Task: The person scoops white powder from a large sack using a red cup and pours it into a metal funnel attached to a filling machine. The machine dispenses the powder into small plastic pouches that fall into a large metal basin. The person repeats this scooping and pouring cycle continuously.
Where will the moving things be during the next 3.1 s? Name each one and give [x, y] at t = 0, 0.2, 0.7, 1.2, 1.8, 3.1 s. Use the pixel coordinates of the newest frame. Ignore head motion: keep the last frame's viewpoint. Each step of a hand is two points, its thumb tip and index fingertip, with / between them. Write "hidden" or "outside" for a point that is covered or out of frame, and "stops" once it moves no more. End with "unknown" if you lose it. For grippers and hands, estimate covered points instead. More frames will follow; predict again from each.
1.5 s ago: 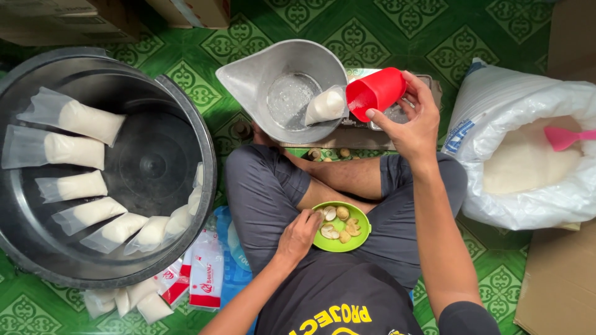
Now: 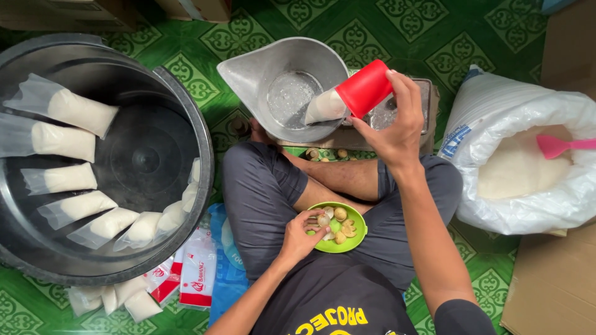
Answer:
red plastic cup: [364, 88] [356, 87] [355, 83] [379, 91] [557, 155] [537, 173]
small partly peeled fruit: [322, 221] [323, 219] [320, 219] [323, 223] [324, 225] [341, 231]
left hand: [330, 230]/[323, 213] [327, 227]/[323, 210] [328, 228]/[322, 209] [328, 232]/[326, 213] [329, 232]/[325, 220] [344, 235]/[336, 230]
right hand: [350, 115]/[390, 68] [346, 114]/[382, 68] [344, 112]/[384, 64] [386, 101]/[412, 75] [540, 163]/[575, 160] [414, 200]/[418, 195]

